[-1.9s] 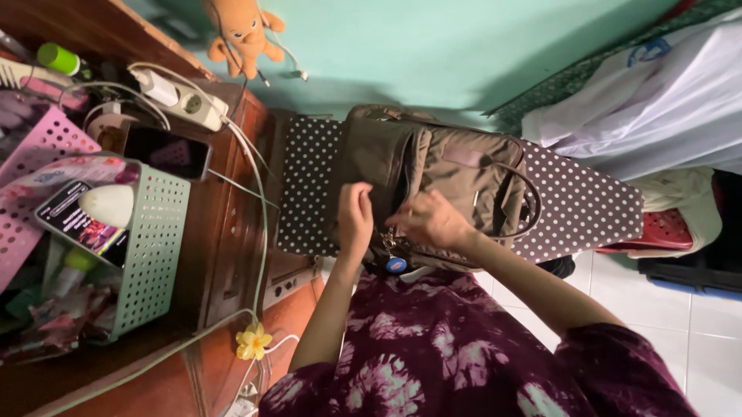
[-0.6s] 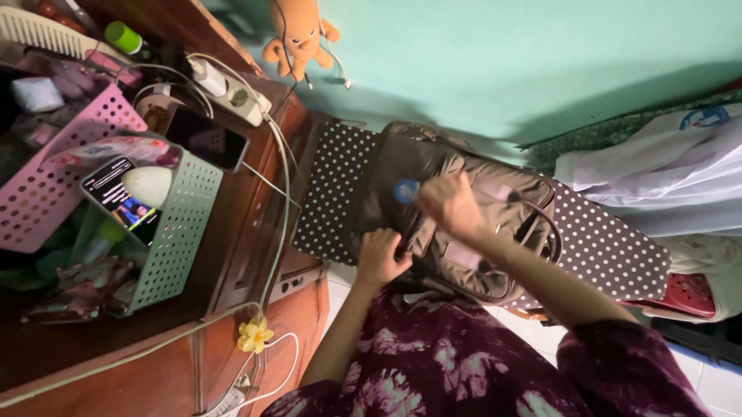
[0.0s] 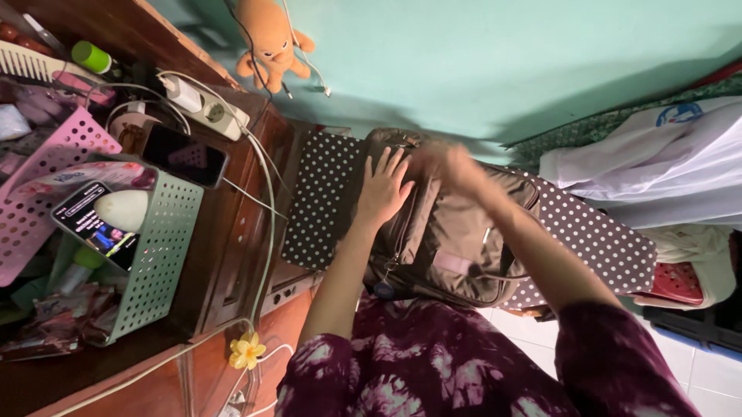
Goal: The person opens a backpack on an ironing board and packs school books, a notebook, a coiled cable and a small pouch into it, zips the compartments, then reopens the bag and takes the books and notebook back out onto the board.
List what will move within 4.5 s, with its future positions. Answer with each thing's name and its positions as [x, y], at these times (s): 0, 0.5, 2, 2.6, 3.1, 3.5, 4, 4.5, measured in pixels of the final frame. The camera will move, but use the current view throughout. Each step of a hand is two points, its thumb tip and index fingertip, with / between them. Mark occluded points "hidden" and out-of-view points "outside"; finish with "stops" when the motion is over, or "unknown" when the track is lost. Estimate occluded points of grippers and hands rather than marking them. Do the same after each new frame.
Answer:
brown backpack: [441, 220] [438, 218] [447, 214] [448, 213] [451, 210] [445, 202] [441, 206] [429, 207]
left hand: [412, 182]/[408, 156] [410, 185]/[406, 157] [549, 175]/[549, 174] [547, 158]/[547, 157] [554, 211]/[557, 215] [519, 260]/[519, 265] [503, 220]/[507, 221] [350, 165]/[361, 156]
right hand: [431, 166]/[409, 159] [417, 141]/[412, 138] [577, 202]/[581, 195] [539, 284]/[539, 280] [517, 305]/[519, 306] [505, 292]/[511, 292] [396, 272]/[399, 270] [418, 268]/[423, 260]

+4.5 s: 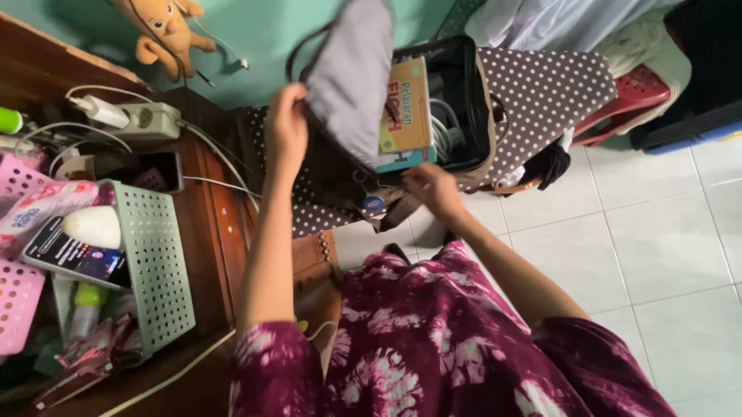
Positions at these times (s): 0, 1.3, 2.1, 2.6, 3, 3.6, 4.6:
brown backpack: [394, 122] [360, 139] [330, 135] [338, 146] stops
small brown zip pouch: [388, 107] [388, 107] [315, 96] [324, 85] [475, 60] [459, 87] [482, 83]
orange Fiqih and blue school books: [406, 114] [406, 114] [406, 114] [406, 114] [325, 117] [332, 121] [356, 112]
left hand: [296, 108]/[300, 93] [270, 190]/[264, 194] [258, 196]/[231, 209] [338, 176]/[332, 157] [346, 153]/[327, 120] [366, 142]/[362, 127] [336, 85]/[312, 54]
right hand: [408, 182]/[410, 174] [423, 138]/[423, 148] [311, 93]/[318, 75] [333, 73]/[337, 70] [474, 57]/[487, 46] [429, 76]/[431, 63] [375, 91]/[375, 79]

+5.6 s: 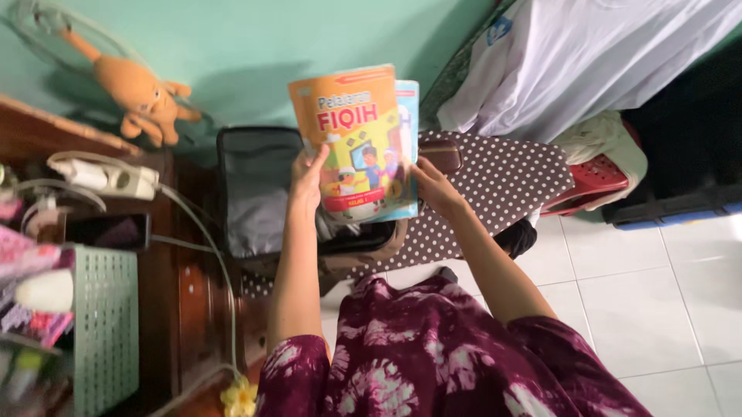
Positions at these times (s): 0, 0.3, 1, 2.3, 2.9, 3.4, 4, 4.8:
brown backpack: [313, 208] [313, 208] [313, 208] [313, 208] [298, 196] [293, 203] [295, 199] [294, 191]
orange Fiqih and blue school books: [357, 145] [359, 153] [492, 206] [496, 181] stops
grey pedal resistance band: [339, 229] [339, 229] [339, 229] [339, 229] [312, 212] [304, 208] [315, 165] [326, 142]
left hand: [325, 150]/[324, 143] [318, 166]/[318, 167] [455, 196]/[441, 191] [340, 201]/[336, 193] [296, 235]/[287, 222] [256, 223]/[247, 218] [280, 253]/[260, 249] [332, 204]/[332, 209]
right hand: [413, 166]/[406, 156] [424, 155]/[422, 147] [528, 205]/[531, 198] [387, 187]/[387, 163] [339, 236]/[332, 203] [336, 215]/[340, 200] [353, 149]/[357, 154] [380, 150]/[368, 160]

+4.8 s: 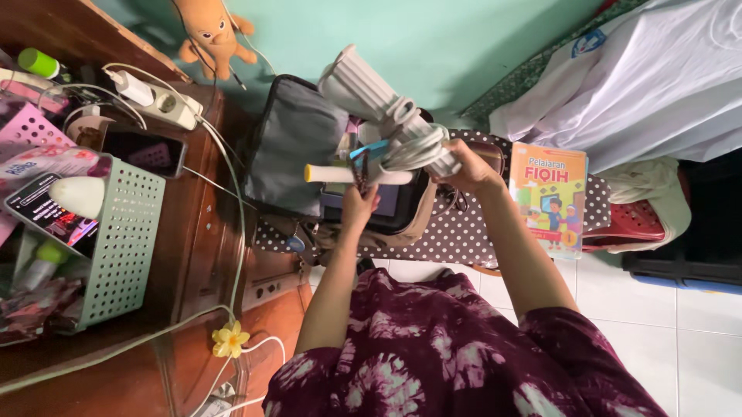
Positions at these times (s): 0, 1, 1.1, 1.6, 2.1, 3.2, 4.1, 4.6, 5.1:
brown backpack: [342, 174] [342, 174] [342, 174] [342, 174] [342, 174] [342, 174] [342, 174] [342, 174] [351, 141]
grey pedal resistance band: [392, 122] [491, 107] [499, 100] [589, 157] [704, 129] outside outside stops
blue plastic ruler: [369, 149] [369, 149] [369, 149] [369, 149] [369, 149] [369, 149] [369, 149] [369, 149] [385, 129]
left hand: [378, 184]/[375, 189] [449, 180]/[435, 135] [493, 181]/[488, 142] [620, 147]/[609, 150] outside outside [632, 99]/[636, 50] [430, 172]/[422, 152] [371, 209]/[360, 206]
right hand: [447, 143]/[430, 150] [524, 152]/[508, 148] [531, 156]/[518, 148] [638, 205]/[655, 196] [741, 155]/outside outside [658, 82]/[733, 52] [441, 146]/[438, 125] [382, 158]/[379, 144]

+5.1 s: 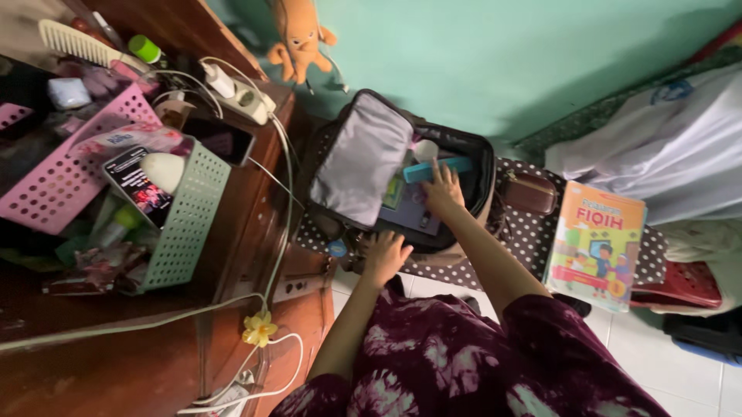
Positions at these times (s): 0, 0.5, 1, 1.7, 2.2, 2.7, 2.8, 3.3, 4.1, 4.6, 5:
brown backpack: [403, 180] [404, 189] [411, 186] [406, 184] [413, 188] [413, 188] [413, 188] [413, 188] [412, 186] [408, 189] [423, 186]
blue plastic ruler: [436, 169] [506, 168] [528, 251] [530, 256] stops
coiled black cable: [446, 213] [446, 213] [446, 213] [440, 205] [447, 199] [578, 223] [572, 237] [527, 246] [530, 254] stops
small pink and white hand fan: [424, 151] [424, 151] [424, 151] [424, 151] [424, 151] [424, 151] [424, 151] [424, 151] [432, 157] [449, 165] [553, 213]
left hand: [411, 247]/[400, 242] [446, 256]/[439, 235] [474, 253]/[466, 239] [440, 245]/[427, 236] [443, 220]/[434, 203] [561, 257]/[564, 229] [553, 264]/[554, 234] [525, 252]/[529, 240] [419, 217]/[418, 210] [432, 212]/[433, 207] [516, 231]/[516, 220]
right hand: [428, 196]/[427, 182] [496, 178]/[502, 166] [536, 245]/[546, 230] [445, 213]/[443, 201] [459, 204]/[460, 196] [592, 227]/[595, 223] [578, 239]/[587, 232] [529, 229]/[530, 227] [433, 175]/[432, 148] [447, 172]/[461, 165] [555, 209]/[559, 214]

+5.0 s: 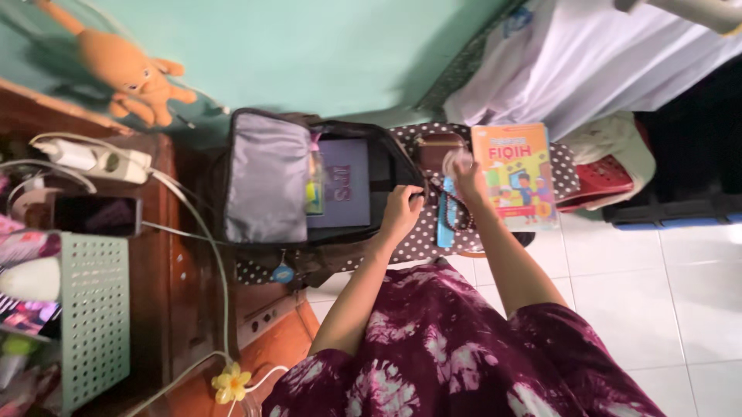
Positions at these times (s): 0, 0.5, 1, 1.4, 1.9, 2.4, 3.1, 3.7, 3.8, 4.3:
brown backpack: [322, 189] [322, 188] [309, 195] [307, 197] [305, 194] [303, 190] [303, 190] [303, 190] [303, 190] [309, 193]
small pink and white hand fan: [457, 164] [456, 185] [453, 190] [453, 190] [453, 190] [453, 190] hidden hidden hidden hidden
Aoka bread packet: [314, 156] [314, 156] [314, 156] [298, 165] [329, 148] [458, 144] [441, 175] stops
small green and yellow notebook: [314, 195] [314, 195] [304, 198] [294, 207] [291, 183] [304, 186] [304, 186] [304, 186] [299, 186] [299, 191]
left hand: [422, 198]/[418, 188] [387, 193]/[382, 185] [309, 205]/[293, 197] [279, 213]/[259, 199] [300, 192]/[293, 187] [428, 171]/[423, 164] [454, 219]/[455, 221] [330, 192]/[333, 192] [308, 202]/[304, 199] [287, 213]/[282, 206]
right hand: [454, 162]/[462, 164] [456, 159]/[462, 145] [317, 176]/[320, 165] [299, 173]/[305, 175] [354, 160]/[342, 155] [497, 155]/[492, 147] [456, 150]/[459, 133] [377, 151]/[376, 132] [347, 163]/[344, 146] [304, 194]/[309, 183]

